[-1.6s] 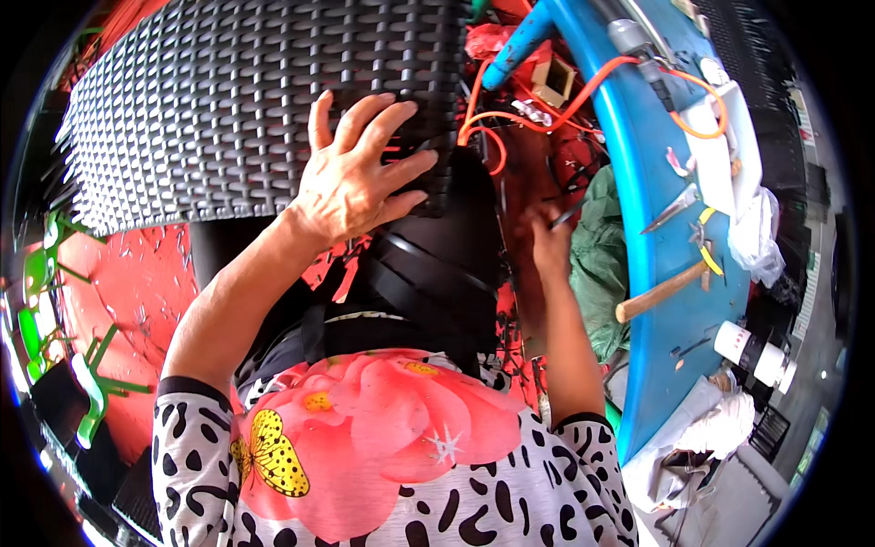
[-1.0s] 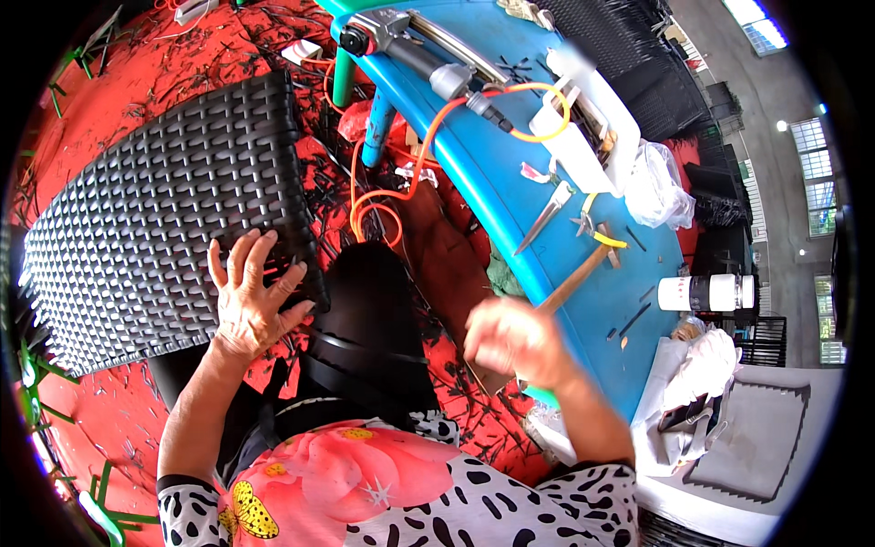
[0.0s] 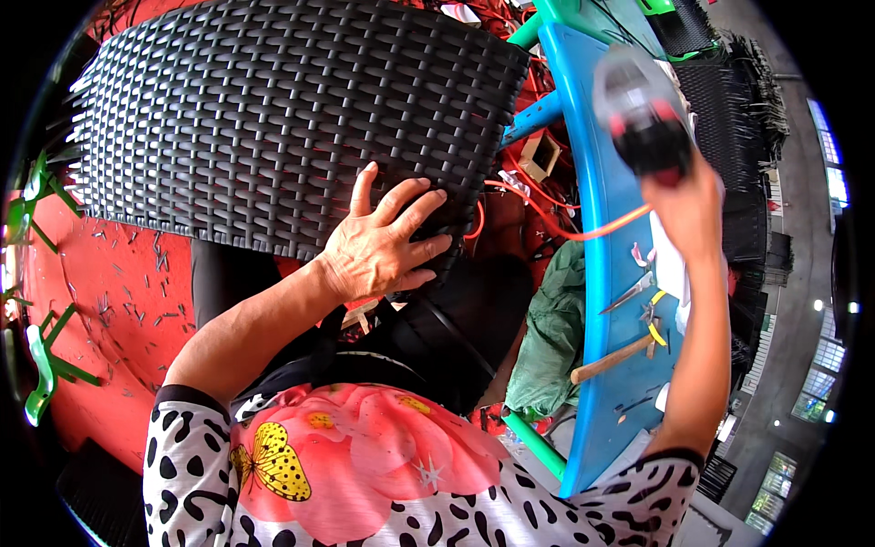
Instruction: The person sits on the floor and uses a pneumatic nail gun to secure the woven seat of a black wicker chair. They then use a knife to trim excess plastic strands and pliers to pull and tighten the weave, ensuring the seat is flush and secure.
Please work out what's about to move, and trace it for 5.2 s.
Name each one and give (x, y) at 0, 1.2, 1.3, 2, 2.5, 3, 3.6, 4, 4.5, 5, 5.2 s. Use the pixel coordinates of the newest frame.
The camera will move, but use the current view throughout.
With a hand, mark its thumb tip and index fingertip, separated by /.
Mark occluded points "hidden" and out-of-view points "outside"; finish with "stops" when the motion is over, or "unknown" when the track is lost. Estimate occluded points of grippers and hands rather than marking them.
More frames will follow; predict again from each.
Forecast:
black woven wicker panel: (294, 126) (306, 143) (306, 143) (307, 143) (309, 144) (309, 146) (315, 133) (324, 129) (335, 120) (320, 122) (311, 124)
gray pneumatic nail gun with orange hose: (648, 126) (493, 328) (493, 327) (503, 326) (497, 323) (501, 326) (492, 341) (499, 342) (591, 268) (548, 326) (501, 340)
right hand: (644, 172)/(653, 136) (514, 370)/(522, 310) (514, 368)/(521, 308) (520, 369)/(528, 310) (515, 365)/(524, 308) (514, 368)/(527, 310) (509, 389)/(518, 325) (510, 389)/(522, 331) (580, 311)/(617, 258) (556, 375)/(578, 306) (523, 388)/(534, 321)

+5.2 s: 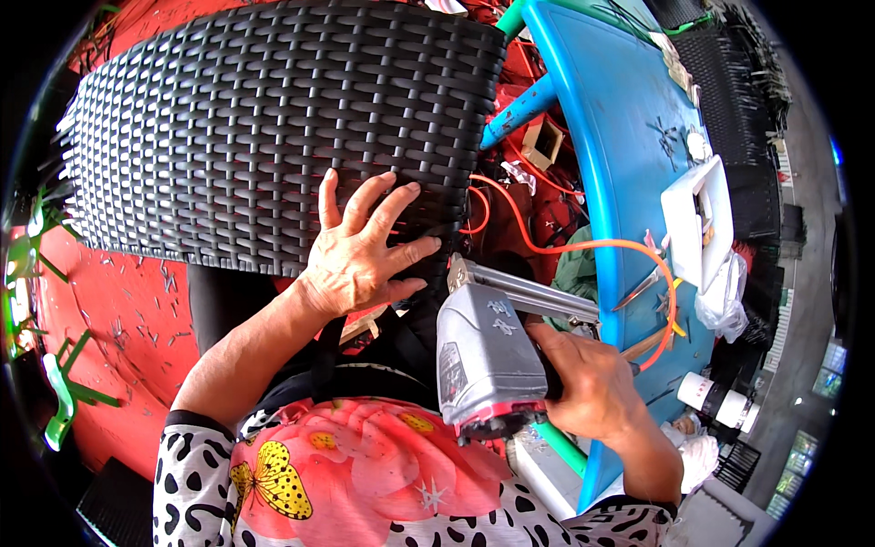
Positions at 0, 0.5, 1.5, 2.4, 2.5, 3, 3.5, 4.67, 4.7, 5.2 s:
black woven wicker panel: (280, 137) (281, 159) (282, 163) (281, 151) (280, 152) (282, 138) stops
gray pneumatic nail gun with orange hose: (498, 349) (523, 327) (516, 328) (578, 273) (607, 199) (610, 92) (623, 124) stops
left hand: (412, 283)/(427, 247) (415, 289)/(434, 249) (412, 292)/(430, 259) (412, 280)/(432, 246) (409, 281)/(428, 245) (407, 279)/(425, 242) (409, 279)/(428, 244) (399, 273)/(423, 242) (398, 272)/(423, 242) (403, 294)/(426, 270)
right hand: (530, 395)/(535, 324) (525, 373)/(534, 312) (522, 371)/(526, 301) (572, 331)/(607, 266) (609, 251)/(633, 201) (597, 115)/(635, 107) (453, 232)/(472, 207) (439, 234)/(435, 237) stops

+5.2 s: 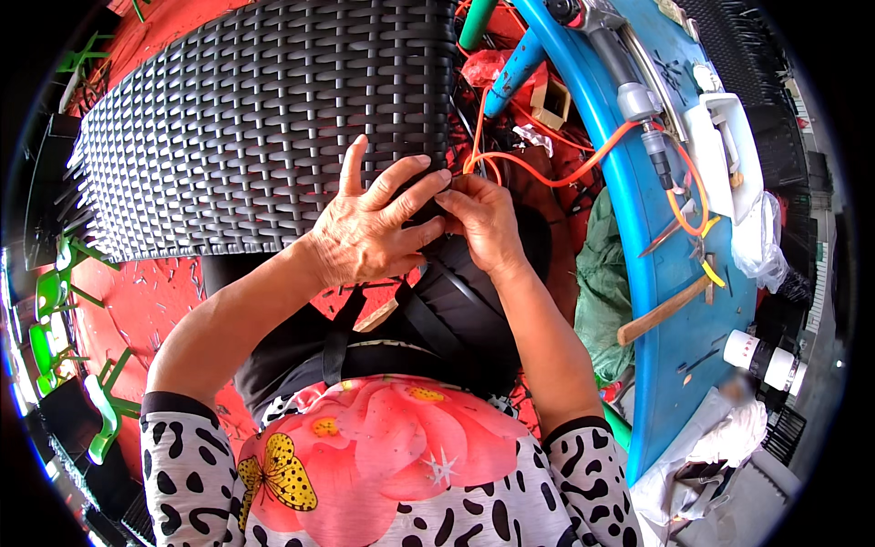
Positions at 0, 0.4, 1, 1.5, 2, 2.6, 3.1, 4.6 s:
gray pneumatic nail gun with orange hose: (615, 57) (615, 57) (615, 57) (615, 57) (615, 57) (615, 57) (615, 57) (598, 35)
left hand: (411, 259)/(428, 230) (402, 239)/(414, 208) (398, 232)/(420, 202) (406, 233)/(426, 199) (409, 231)/(430, 195) (410, 227)/(428, 192) (409, 227)/(429, 193) (422, 227)/(431, 187)
right hand: (438, 194)/(443, 201) (439, 191)/(438, 196) (440, 191)/(441, 196) (446, 188)/(441, 188) (458, 164)/(460, 161) (449, 187)/(455, 160) (449, 182)/(448, 164) (600, 68)/(620, 52)

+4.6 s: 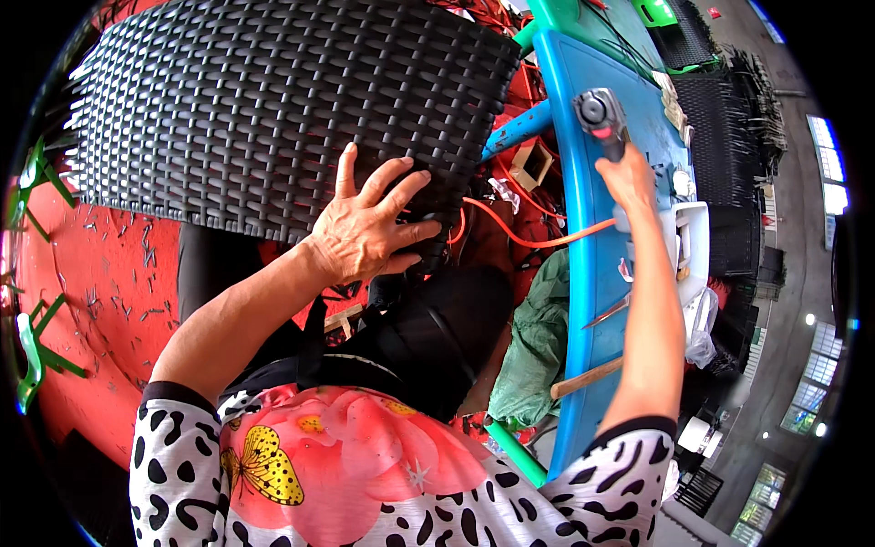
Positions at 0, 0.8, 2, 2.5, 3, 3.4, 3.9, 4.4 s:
black woven wicker panel: (290, 116) (287, 133) (293, 143) (297, 146) (294, 149) (287, 134) (292, 119) (303, 116)
gray pneumatic nail gun with orange hose: (604, 130) (499, 314) (499, 306) (503, 306) (501, 302) (493, 301) (656, 160) (609, 128)
left hand: (411, 261)/(431, 229) (407, 264)/(432, 232) (403, 274)/(429, 238) (393, 246)/(443, 225) (388, 245)/(437, 217) (387, 241)/(429, 204) (388, 245)/(429, 205) (377, 266)/(426, 216)
right hand: (596, 160)/(617, 149) (527, 356)/(517, 295) (520, 351)/(514, 287) (529, 345)/(515, 286) (526, 346)/(519, 284) (524, 343)/(520, 275) (635, 180)/(653, 163) (596, 144)/(625, 133)

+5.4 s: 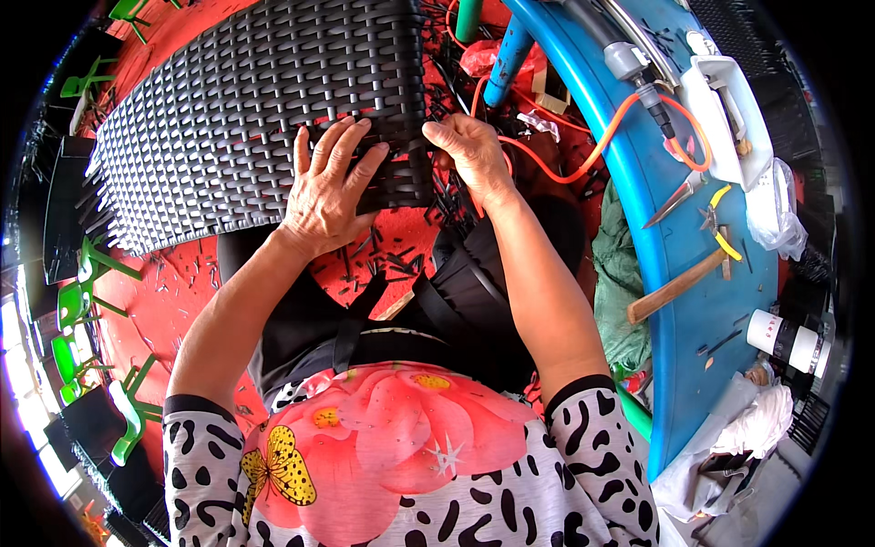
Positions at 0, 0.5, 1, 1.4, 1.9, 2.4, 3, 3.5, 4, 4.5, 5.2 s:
left hand: (370, 214)/(385, 146) (365, 213)/(384, 144) (367, 212)/(385, 146) (356, 218)/(371, 158) (306, 200)/(298, 163) (373, 179)/(356, 105) (353, 170)/(344, 108) (354, 166)/(338, 108) (350, 152)/(330, 103) (348, 160)/(324, 106) (324, 165)/(293, 104)
right hand: (425, 125)/(443, 147) (424, 122)/(443, 148) (426, 119)/(435, 135) (432, 147)/(430, 124) (429, 144)/(428, 126) (428, 139)/(423, 118) (422, 140)/(417, 122) (410, 147)/(411, 119) (419, 147)/(414, 117) (418, 153)/(411, 113) (442, 122)/(422, 112)

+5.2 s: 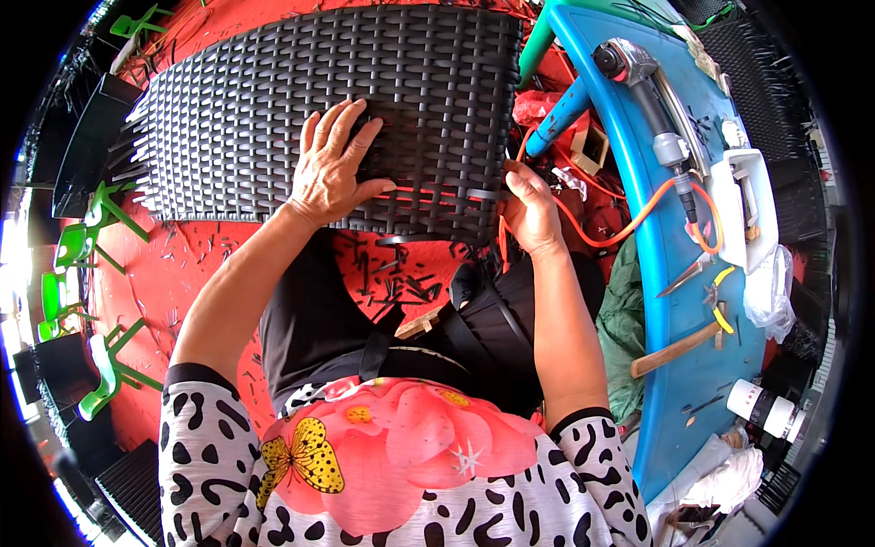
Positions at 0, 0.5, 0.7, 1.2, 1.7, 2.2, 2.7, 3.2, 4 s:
black woven wicker panel: (331, 120) (298, 126) (285, 127) (292, 140) (284, 149) (313, 139) (327, 138) (338, 138) (331, 132)
left hand: (393, 185)/(378, 117) (226, 185)/(203, 163) (169, 207)/(149, 204) (187, 233)/(195, 230) (155, 227)/(157, 230) (156, 228)/(156, 233) (136, 235)/(137, 232) (137, 232)/(138, 234) (259, 214)/(231, 180)
right hand: (511, 173)/(490, 158) (507, 190)/(495, 160) (508, 188)/(496, 161) (586, 184)/(573, 168) (589, 184)/(576, 167) (571, 184)/(561, 163) (552, 189)/(551, 164) (556, 180)/(543, 167) (553, 196)/(538, 181)

